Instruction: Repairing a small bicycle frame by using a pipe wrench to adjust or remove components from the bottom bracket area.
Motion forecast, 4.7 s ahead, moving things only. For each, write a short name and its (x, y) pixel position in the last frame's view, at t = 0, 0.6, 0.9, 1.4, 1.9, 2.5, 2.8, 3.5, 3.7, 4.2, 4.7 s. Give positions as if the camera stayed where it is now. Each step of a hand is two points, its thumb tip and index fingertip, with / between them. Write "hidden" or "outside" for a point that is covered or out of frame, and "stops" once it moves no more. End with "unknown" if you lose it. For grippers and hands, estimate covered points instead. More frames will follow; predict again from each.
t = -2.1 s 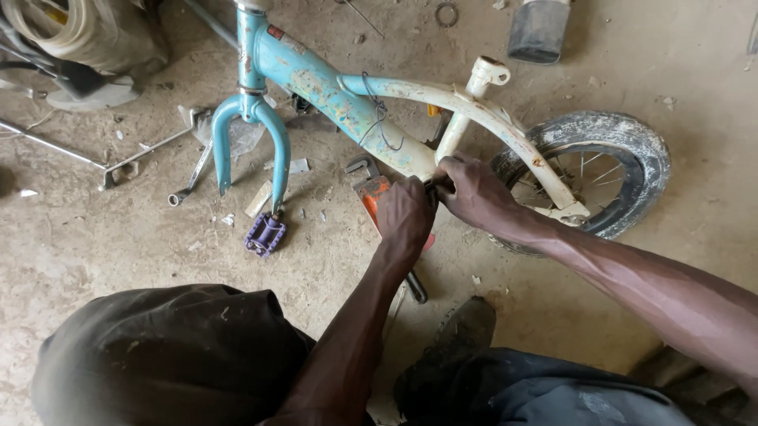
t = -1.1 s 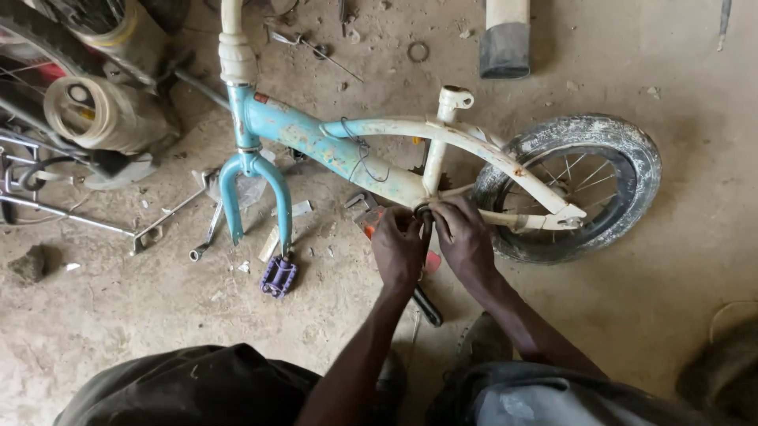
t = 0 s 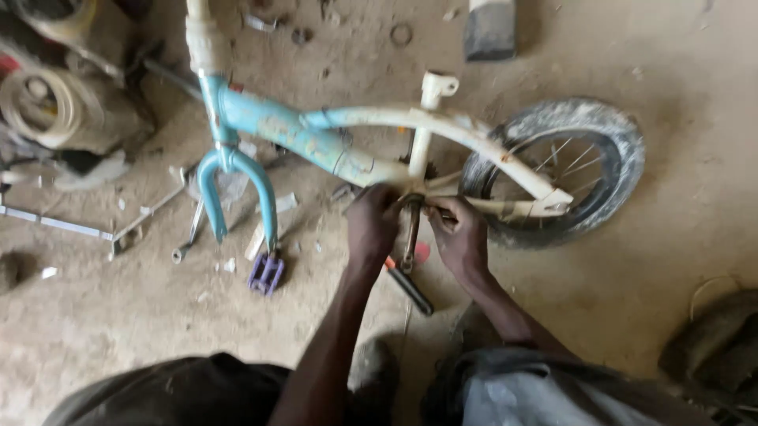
threaded metal bearing ring: (413, 200) (412, 210) (414, 206) (419, 206) (407, 211) (417, 204) (416, 207) (412, 215) (412, 211) (430, 207) (421, 212)
left hand: (404, 213)/(403, 207) (409, 222)/(406, 215) (407, 210)/(409, 207) (414, 198)/(415, 193) (410, 218)/(406, 218) (415, 209)/(412, 207) (432, 198)/(430, 195) (407, 221)/(403, 217) (404, 219)/(401, 215) (423, 206)/(421, 199) (409, 211)/(407, 204)
right hand: (431, 210)/(435, 201) (421, 210)/(419, 206) (421, 208)/(421, 202) (433, 211)/(435, 197) (417, 209)/(409, 199) (426, 209)/(424, 203) (432, 202)/(437, 200) (421, 211)/(414, 204) (423, 208)/(417, 203) (427, 207)/(432, 203) (434, 222)/(436, 211)

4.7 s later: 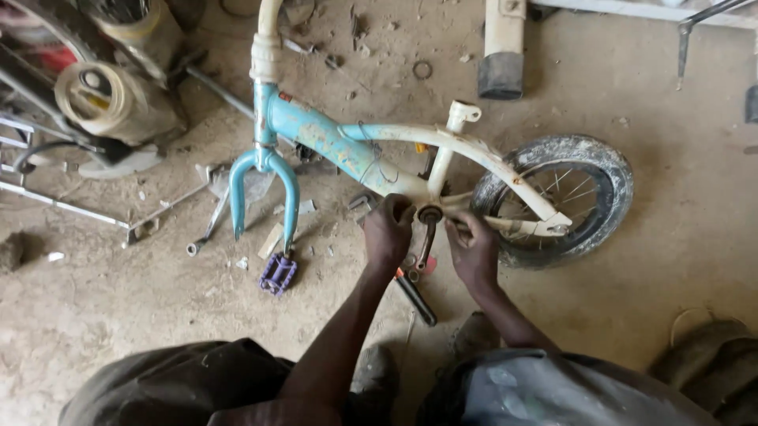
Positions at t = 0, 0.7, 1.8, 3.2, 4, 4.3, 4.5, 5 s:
small blue and white bicycle: (396, 181) (396, 181) (396, 181) (399, 179) (368, 153) stops
rusty crank arm: (426, 243) hidden hidden (424, 233) (396, 181) (395, 174) (398, 176) (400, 186)
threaded metal bearing ring: (429, 213) (423, 217) (424, 215) (430, 206) (430, 206) (430, 206) (419, 212) (417, 188)
left hand: (417, 212)/(416, 206) (417, 217)/(417, 217) (423, 222)/(418, 221) (416, 199)/(413, 204) (400, 181)/(391, 180) (393, 178)/(387, 171) (397, 183)/(390, 175) (399, 194)/(387, 197)
right hand: (441, 221)/(443, 212) (431, 217)/(430, 212) (431, 211)/(429, 207) (467, 232)/(458, 217) (459, 182)/(455, 170) (450, 190)/(448, 172) (422, 211)/(420, 186) (415, 195)/(421, 176)

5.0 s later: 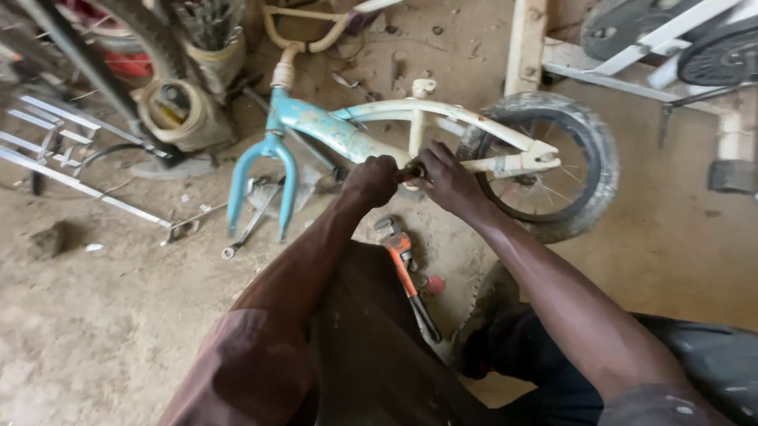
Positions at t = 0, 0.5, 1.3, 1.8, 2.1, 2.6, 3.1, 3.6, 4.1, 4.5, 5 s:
small blue and white bicycle: (379, 151) (369, 146) (368, 148) (368, 145) (366, 147) (359, 144) (365, 144) stops
left hand: (400, 181)/(391, 185) (412, 166)/(398, 165) (414, 167)/(397, 169) (414, 166)/(397, 167) (413, 166)/(398, 165) (412, 166)/(398, 162) (413, 168)/(405, 171) (416, 164)/(404, 165) (418, 165)/(405, 165) (422, 166)/(404, 164) (419, 160)/(405, 160)
right hand: (413, 187)/(419, 170) (411, 178)/(414, 162) (411, 177)/(418, 159) (413, 180)/(419, 164) (413, 179)/(417, 164) (409, 175)/(417, 160) stops

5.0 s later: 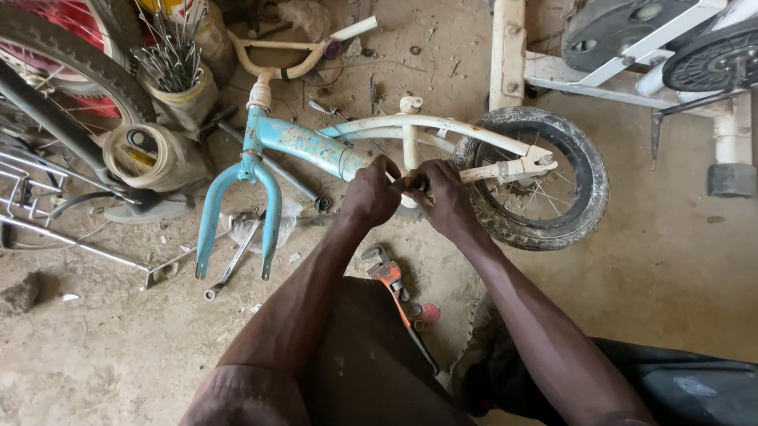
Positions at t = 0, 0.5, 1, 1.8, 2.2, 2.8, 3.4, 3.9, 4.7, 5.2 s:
right hand: (406, 191)/(414, 180) (409, 193)/(416, 176) (408, 192)/(415, 177) (405, 189)/(419, 175) (410, 188)/(419, 173) (406, 189)/(419, 174) (408, 189)/(421, 166) (435, 170)/(427, 167) (444, 163)/(437, 180) (445, 160)/(435, 171)

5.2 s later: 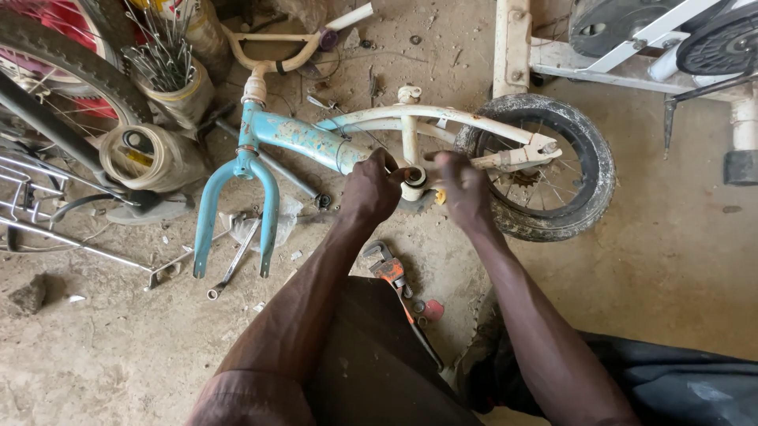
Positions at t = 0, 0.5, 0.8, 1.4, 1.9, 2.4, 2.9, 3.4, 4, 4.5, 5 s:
left hand: (407, 175)/(396, 178) (407, 174)/(394, 178) (408, 173)/(395, 177) (407, 175)/(391, 170) (401, 170)/(389, 165) (386, 160)/(387, 150) (388, 164)/(390, 153) (388, 167)/(392, 158) (380, 168)/(388, 159) (388, 173)/(391, 165) (391, 161)/(388, 165)
right hand: (442, 153)/(433, 165) (436, 152)/(424, 155) (444, 155)/(432, 161) (454, 154)/(434, 171) (413, 178)/(421, 148) (409, 181)/(428, 169) (446, 178)/(467, 146) (439, 178)/(452, 146) (446, 164)/(455, 138) (401, 187)/(414, 154) (393, 177)/(407, 166)

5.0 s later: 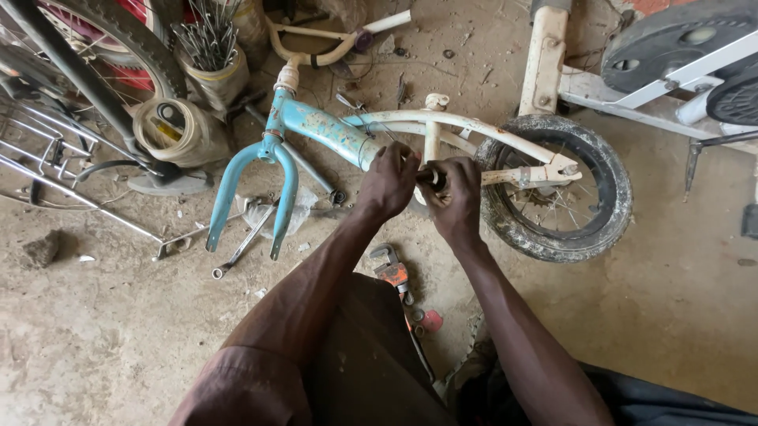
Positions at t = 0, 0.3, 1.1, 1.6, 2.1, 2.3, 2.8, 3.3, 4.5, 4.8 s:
small blue and white bicycle: (374, 154) (374, 156) (381, 155) (389, 170) (398, 169) (397, 168) (385, 162) (382, 159) (370, 161) (373, 168)
rusty crank arm: (420, 176) (421, 177) (421, 181) (414, 177) (414, 177) (414, 177) (414, 177) (402, 176) (406, 183) (408, 188)
threaded metal bearing ring: (434, 178) (420, 182) (395, 182) (388, 280) stops
left hand: (418, 159)/(414, 163) (423, 163)/(419, 172) (411, 189)/(404, 172) (393, 293)/(395, 280) (392, 279)/(402, 272) (394, 271)/(399, 262) (390, 203)/(374, 177) (387, 187)/(384, 187) (418, 197)/(415, 166) (426, 202)/(425, 175)
right hand: (418, 175)/(433, 167) (412, 188)/(416, 183) (457, 202)/(458, 179) (456, 201)/(464, 187) (455, 191)/(465, 181) (451, 189)/(464, 178) (439, 194)/(452, 173) (438, 196)/(444, 176) (445, 179)/(429, 147) (443, 180)/(422, 142)

